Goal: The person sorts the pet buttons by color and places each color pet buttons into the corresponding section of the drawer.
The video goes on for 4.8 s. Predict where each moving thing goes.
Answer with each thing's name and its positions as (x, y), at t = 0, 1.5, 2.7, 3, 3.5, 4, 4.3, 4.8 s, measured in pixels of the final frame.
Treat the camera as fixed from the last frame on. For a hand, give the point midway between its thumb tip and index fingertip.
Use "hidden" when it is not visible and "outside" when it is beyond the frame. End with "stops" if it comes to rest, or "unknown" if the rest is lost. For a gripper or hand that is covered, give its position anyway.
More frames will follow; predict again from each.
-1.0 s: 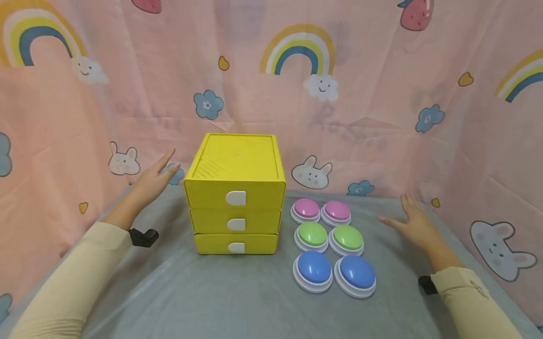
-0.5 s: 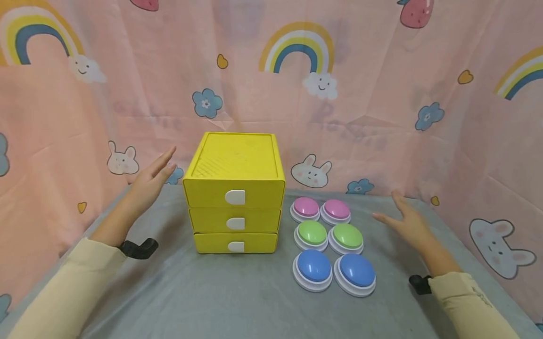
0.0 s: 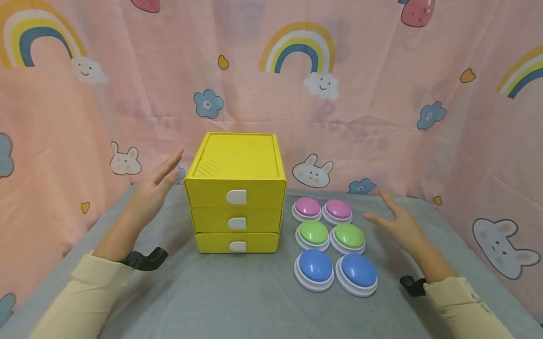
right hand: (378, 199) (319, 217) (259, 211) (253, 205) (248, 199) stops

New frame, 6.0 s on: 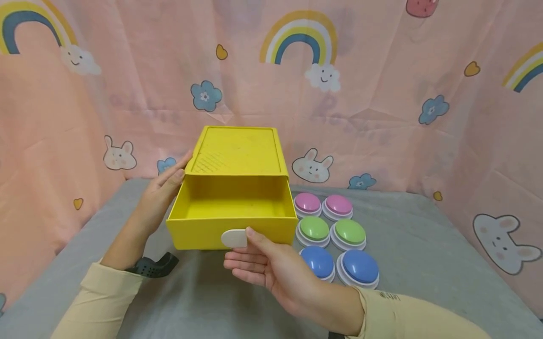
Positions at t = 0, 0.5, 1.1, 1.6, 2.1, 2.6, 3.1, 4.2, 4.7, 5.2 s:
pink pet button: (307, 204) (307, 204) (307, 204) (307, 204) (307, 204) (307, 204) (307, 204) (306, 204) (309, 187) (315, 171)
right hand: (246, 236) (249, 253) (248, 262) (251, 280) (325, 231) (324, 183) (319, 184) (313, 203) (317, 185) (323, 169)

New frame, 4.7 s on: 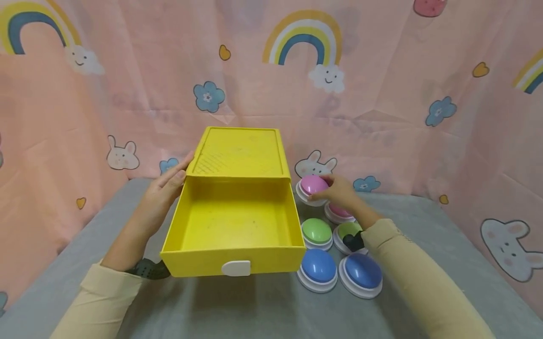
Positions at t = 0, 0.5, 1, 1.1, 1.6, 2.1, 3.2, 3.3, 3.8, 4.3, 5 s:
pink pet button: (312, 189) (318, 173) (317, 163) (313, 163) (276, 173) (233, 200) (213, 224) stops
right hand: (320, 187) (326, 171) (327, 160) (323, 158) (288, 167) (244, 192) (221, 216) (221, 217) (225, 214) (292, 167) (347, 170)

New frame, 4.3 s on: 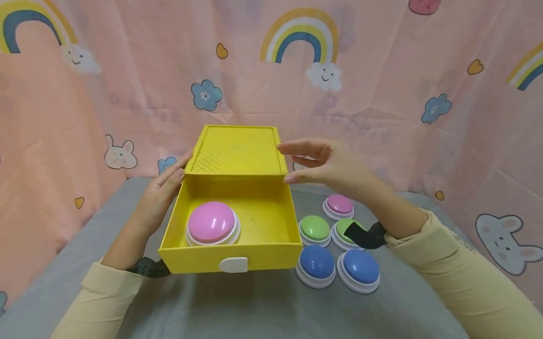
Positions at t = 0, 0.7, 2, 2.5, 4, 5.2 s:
pink pet button: (339, 206) (339, 206) (339, 206) (337, 205) (312, 169) (260, 196)
right hand: (289, 165) (344, 167) (349, 201) (346, 203) (329, 167) (275, 192)

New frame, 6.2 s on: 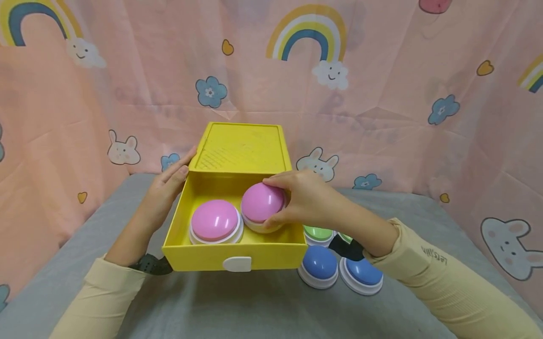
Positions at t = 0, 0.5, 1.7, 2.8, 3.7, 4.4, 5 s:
yellow drawer with white handle: (237, 225) (237, 225) (237, 225) (237, 223) (236, 210) (238, 197) (239, 192)
right hand: (268, 203) (273, 203) (264, 288) (252, 263) (249, 227) (252, 207) (253, 198)

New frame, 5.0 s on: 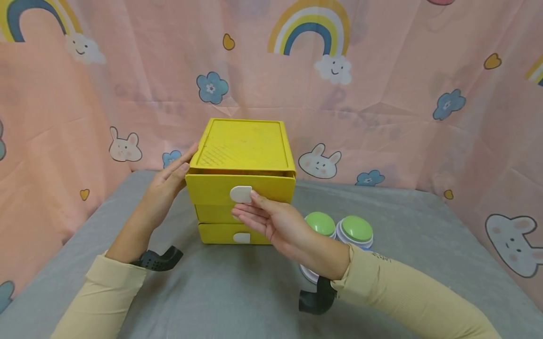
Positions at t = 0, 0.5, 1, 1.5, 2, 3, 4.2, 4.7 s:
yellow drawer with white handle: (235, 215) (235, 215) (235, 215) (235, 215) (240, 211) (240, 220) (238, 246) (236, 255)
right hand: (255, 195) (255, 192) (255, 190) (256, 191) (254, 218) (251, 227) (249, 279) (248, 301)

